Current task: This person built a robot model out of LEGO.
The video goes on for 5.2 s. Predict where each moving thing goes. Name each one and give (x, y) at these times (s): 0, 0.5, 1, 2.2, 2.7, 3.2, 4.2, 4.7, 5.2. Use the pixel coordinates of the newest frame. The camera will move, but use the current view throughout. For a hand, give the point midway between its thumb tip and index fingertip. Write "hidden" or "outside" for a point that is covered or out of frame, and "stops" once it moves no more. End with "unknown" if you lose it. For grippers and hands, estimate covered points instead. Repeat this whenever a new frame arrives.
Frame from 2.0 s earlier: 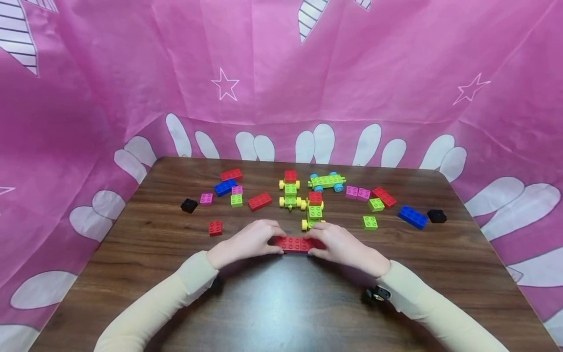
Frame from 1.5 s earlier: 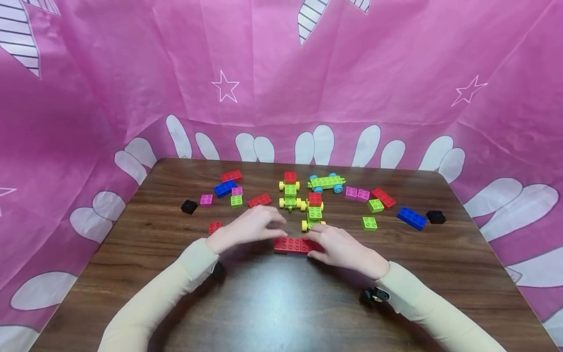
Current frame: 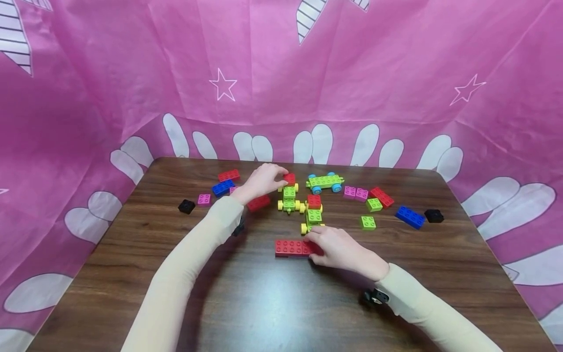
long red brick with blue brick underneath: (298, 248) (301, 247) (302, 248) (316, 192) (310, 190) (306, 191) (299, 195) stops
green cart with yellow wheels and red brick: (289, 196) (289, 197) (288, 199) (286, 207) (285, 211) (285, 215) stops
left hand: (293, 178) (294, 181) (293, 182) (291, 190) (289, 195) stops
right hand: (312, 253) (315, 253) (316, 251) (331, 198) (324, 193) (320, 193) (313, 197) stops

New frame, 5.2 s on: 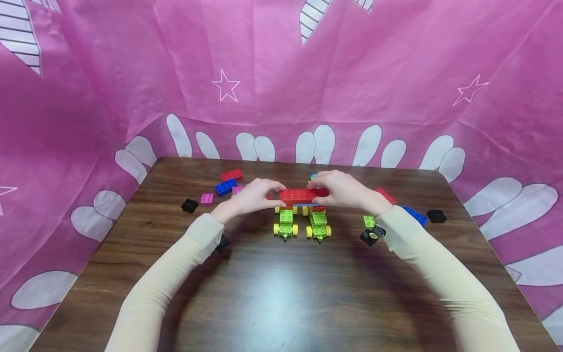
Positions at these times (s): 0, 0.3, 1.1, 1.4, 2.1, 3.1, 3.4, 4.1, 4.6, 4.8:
right hand: (317, 198) (316, 198) (326, 199) (326, 201) (334, 221) (329, 221) (330, 221) (332, 224) (337, 224) (338, 218)

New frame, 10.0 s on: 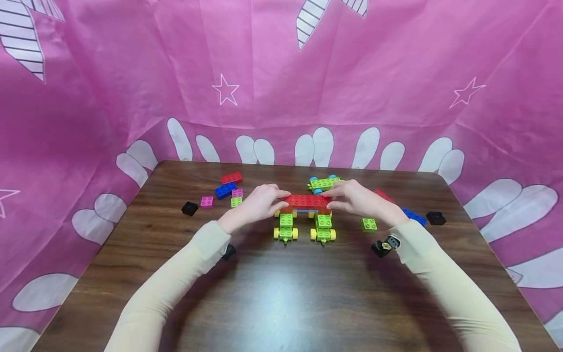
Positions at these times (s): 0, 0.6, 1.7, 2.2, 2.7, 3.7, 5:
left hand: (296, 202) (293, 201) (292, 202) (292, 202) (290, 201) (291, 199) (194, 207)

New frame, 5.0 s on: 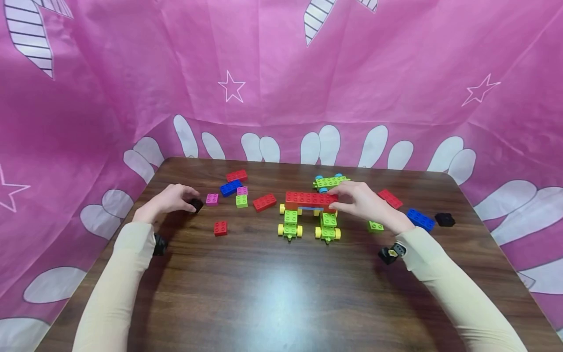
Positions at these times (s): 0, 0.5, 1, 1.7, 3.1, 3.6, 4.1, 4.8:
small black square brick: (195, 204) (195, 205) (195, 203) (216, 188) (276, 191) (279, 192) (282, 192) (285, 193)
left hand: (199, 204) (198, 206) (198, 204) (220, 189) (281, 193) (287, 195) stops

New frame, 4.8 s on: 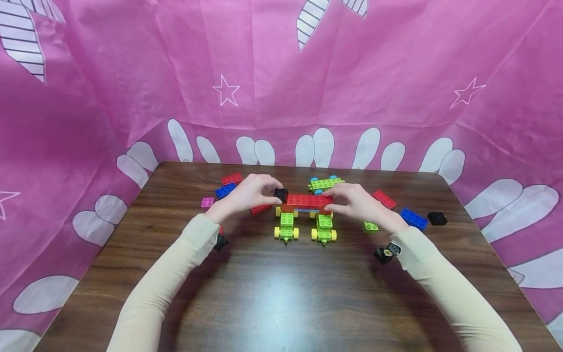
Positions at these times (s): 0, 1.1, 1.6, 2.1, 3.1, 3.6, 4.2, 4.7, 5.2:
right hand: (330, 204) (330, 204) (329, 204) (329, 204) (334, 204) (334, 204) (352, 194) (408, 188) (446, 212)

